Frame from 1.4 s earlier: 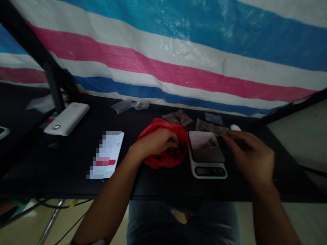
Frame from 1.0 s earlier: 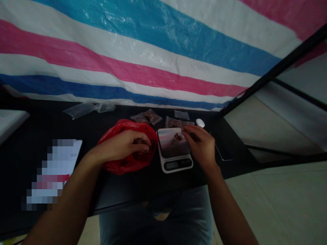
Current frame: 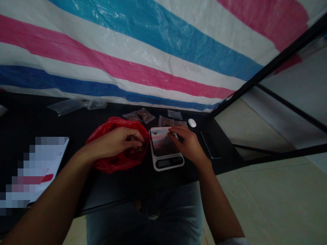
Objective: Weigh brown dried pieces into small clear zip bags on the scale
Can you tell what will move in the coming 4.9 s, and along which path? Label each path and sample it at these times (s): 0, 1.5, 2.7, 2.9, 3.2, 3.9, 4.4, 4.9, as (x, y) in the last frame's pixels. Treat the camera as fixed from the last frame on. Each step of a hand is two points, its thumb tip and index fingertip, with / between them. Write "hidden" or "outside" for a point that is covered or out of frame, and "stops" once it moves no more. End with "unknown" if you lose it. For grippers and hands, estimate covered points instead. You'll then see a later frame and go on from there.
left hand: (143, 144)/(144, 145) (170, 131)/(172, 133) (171, 134)/(177, 131) (171, 134)/(177, 131) (170, 133)/(176, 130) (159, 130)/(162, 130) (168, 129)/(169, 126) (170, 130)/(172, 129)
right hand: (170, 135)/(166, 131) (178, 139)/(175, 137) (171, 141)/(173, 140) (173, 140)/(172, 140) (174, 139)/(173, 140) (175, 137)/(173, 138) (179, 132)/(178, 135) (176, 131)/(174, 133)

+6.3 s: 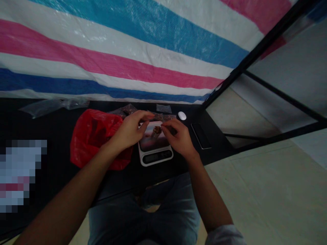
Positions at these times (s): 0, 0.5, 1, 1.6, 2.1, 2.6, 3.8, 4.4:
small clear zip bag: (164, 108) (164, 108) (164, 108) (164, 108) (164, 108) (161, 107) (144, 113) (147, 130)
left hand: (148, 122)/(154, 118) (138, 136)/(141, 139) (153, 126)/(156, 128) (153, 127)/(158, 124) (146, 120)/(152, 118) (142, 116)/(146, 114) (151, 121)/(146, 103) (148, 135)/(149, 127)
right hand: (163, 127)/(160, 128) (147, 134)/(146, 137) (161, 127)/(158, 128) (162, 131)/(157, 129) (170, 121)/(167, 119) (159, 112)/(155, 102) (143, 118)/(140, 105) (159, 138)/(158, 127)

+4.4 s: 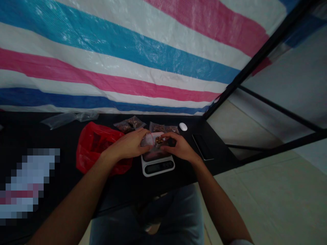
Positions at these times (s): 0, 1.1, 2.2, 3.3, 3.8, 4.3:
red plastic bag: (101, 147) (101, 147) (101, 147) (105, 154) stops
small clear zip bag: (150, 141) (151, 136) (146, 130) (173, 117) (169, 126) (169, 126)
portion of brown dried pieces: (160, 141) (160, 136) hidden hidden (172, 129) (172, 129)
left hand: (151, 145)/(151, 138) (157, 144)/(157, 132) (152, 129)/(149, 124) (116, 138)/(107, 126) (116, 129)/(118, 128) unknown
right hand: (161, 148)/(160, 138) (160, 141)/(152, 134) (159, 146)/(158, 140) (171, 117)/(173, 119) (121, 183)/(123, 164) (123, 174)/(108, 170)

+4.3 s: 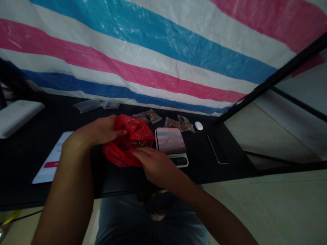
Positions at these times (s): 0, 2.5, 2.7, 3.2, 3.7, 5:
portion of brown dried pieces: hidden hidden hidden hidden (148, 135) (174, 137)
right hand: (141, 162)/(128, 156) (169, 129)/(167, 125) (168, 130)/(166, 127) (169, 130)/(167, 127) (170, 131)/(168, 130) (187, 129)/(182, 126)

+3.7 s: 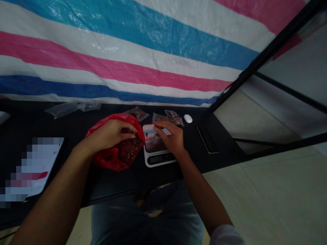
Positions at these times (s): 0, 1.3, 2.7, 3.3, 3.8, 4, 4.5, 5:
red plastic bag: (115, 143) (115, 143) (115, 143) (115, 143) (114, 132) (112, 133) (104, 129) (93, 144)
portion of brown dried pieces: (131, 134) (158, 133) stops
left hand: (137, 135)/(138, 135) (160, 131)/(163, 133) (151, 128)/(153, 131) (116, 159)/(122, 146) (86, 136)/(104, 140) (83, 130)/(93, 139) (73, 125)/(88, 127) (60, 127)/(52, 118)
right hand: (155, 128)/(152, 127) (171, 123)/(167, 121) (172, 124)/(168, 123) (168, 131)/(163, 130) (137, 146)/(126, 145) (135, 150)/(131, 146) (131, 152)/(132, 152) (119, 129)/(127, 121)

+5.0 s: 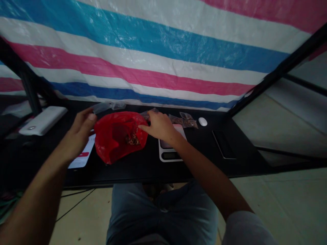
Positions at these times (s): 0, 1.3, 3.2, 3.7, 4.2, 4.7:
red plastic bag: (120, 136) (124, 140) (134, 135) stops
pinch of brown dried pieces: hidden hidden (143, 134) (146, 128) (148, 124) (151, 122)
left hand: (102, 119)/(96, 112) (121, 131)/(123, 114) (142, 138)/(142, 138) (137, 138)/(140, 139) (140, 137)/(143, 137) (141, 137)/(143, 137)
right hand: (140, 125)/(147, 119) (129, 145)/(127, 141) (144, 136)/(144, 139) (145, 130)/(141, 134) (144, 126)/(142, 125) (146, 123)/(147, 120)

